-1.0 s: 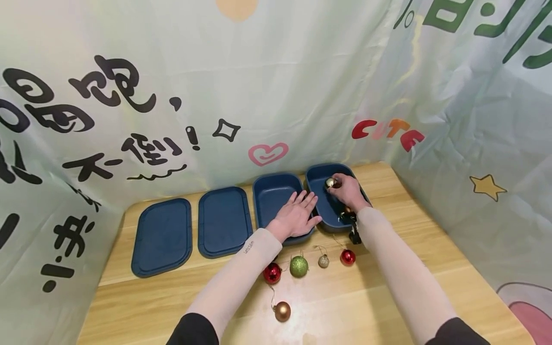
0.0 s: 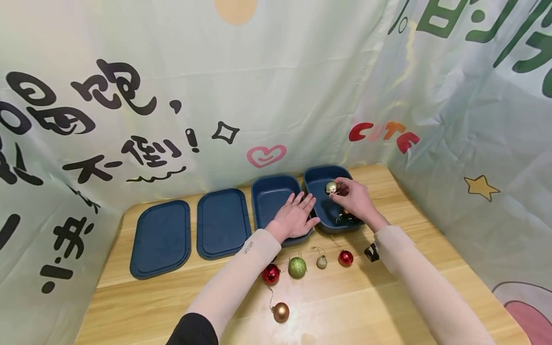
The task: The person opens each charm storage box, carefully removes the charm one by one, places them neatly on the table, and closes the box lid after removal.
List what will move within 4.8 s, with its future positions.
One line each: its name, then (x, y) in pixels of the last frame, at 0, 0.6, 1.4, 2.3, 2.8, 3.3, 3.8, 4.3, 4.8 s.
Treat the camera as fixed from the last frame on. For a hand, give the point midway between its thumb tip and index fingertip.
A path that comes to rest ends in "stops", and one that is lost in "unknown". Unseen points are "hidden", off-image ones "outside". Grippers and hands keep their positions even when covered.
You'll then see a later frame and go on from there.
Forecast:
shiny gold ball ornament: (331, 188) (333, 195) (336, 210) (328, 241) (317, 262) (306, 284) (304, 295) stops
right hand: (338, 189) (340, 197) (342, 212) (335, 243) (323, 266) (312, 287) (308, 297) stops

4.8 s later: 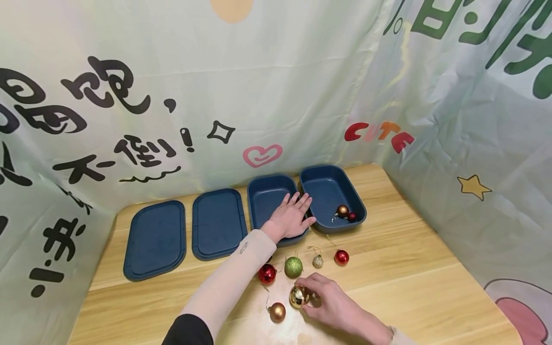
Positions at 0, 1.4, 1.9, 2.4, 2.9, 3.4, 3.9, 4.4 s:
right hand: (303, 298) (303, 297) (323, 272) (348, 234) (353, 218) (353, 213) (349, 211) (346, 211)

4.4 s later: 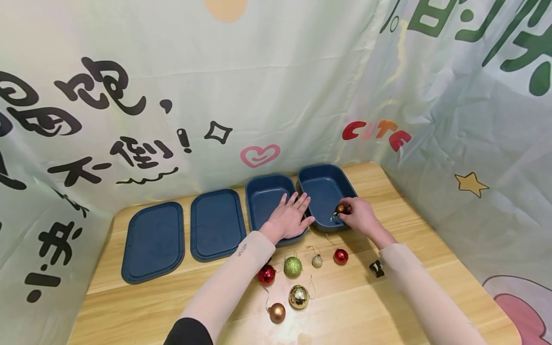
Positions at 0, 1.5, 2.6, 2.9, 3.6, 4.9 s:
copper orange ball ornament: (341, 209) (324, 207) (317, 206) (317, 205) (323, 203) (336, 208)
right hand: (344, 210) (336, 209) (324, 206) (323, 205) (330, 204) (340, 210)

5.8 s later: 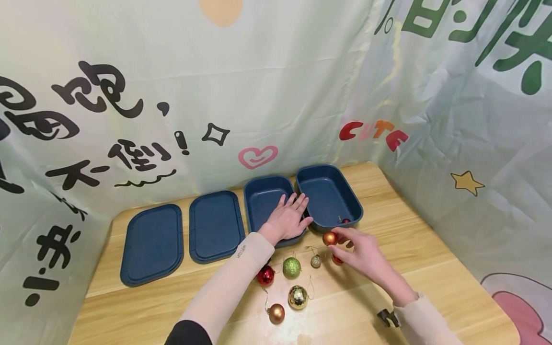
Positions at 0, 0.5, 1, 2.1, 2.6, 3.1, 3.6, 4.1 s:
copper orange ball ornament: (329, 239) (327, 252) (328, 265) (329, 278) stops
right hand: (336, 241) (333, 255) (335, 269) (334, 282) (334, 284) (336, 283) (348, 252) (348, 212)

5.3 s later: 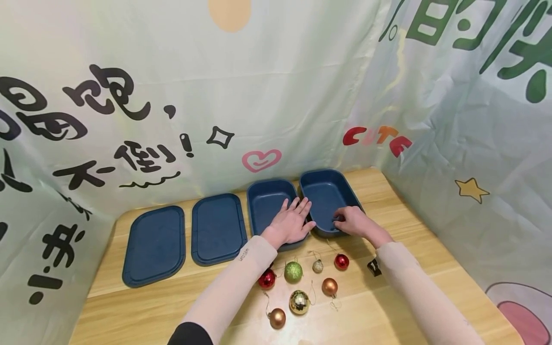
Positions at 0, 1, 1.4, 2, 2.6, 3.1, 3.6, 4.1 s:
small dark red ball ornament: hidden (326, 221) (323, 219) (322, 216) (329, 217) (332, 223) (336, 228) (337, 240)
right hand: (339, 222) (332, 224) (327, 222) (327, 218) (334, 221) (337, 227) (341, 233) (342, 246)

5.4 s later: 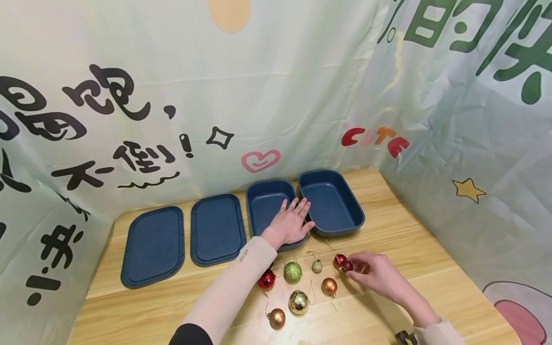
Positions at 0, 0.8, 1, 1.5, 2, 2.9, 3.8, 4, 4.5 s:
small dark red ball ornament: (348, 265) (348, 275) (348, 277) (347, 277) (345, 278) (348, 282) stops
right hand: (351, 271) (353, 283) (351, 283) (351, 284) (352, 283) (350, 262) (303, 201) (300, 201) (300, 198)

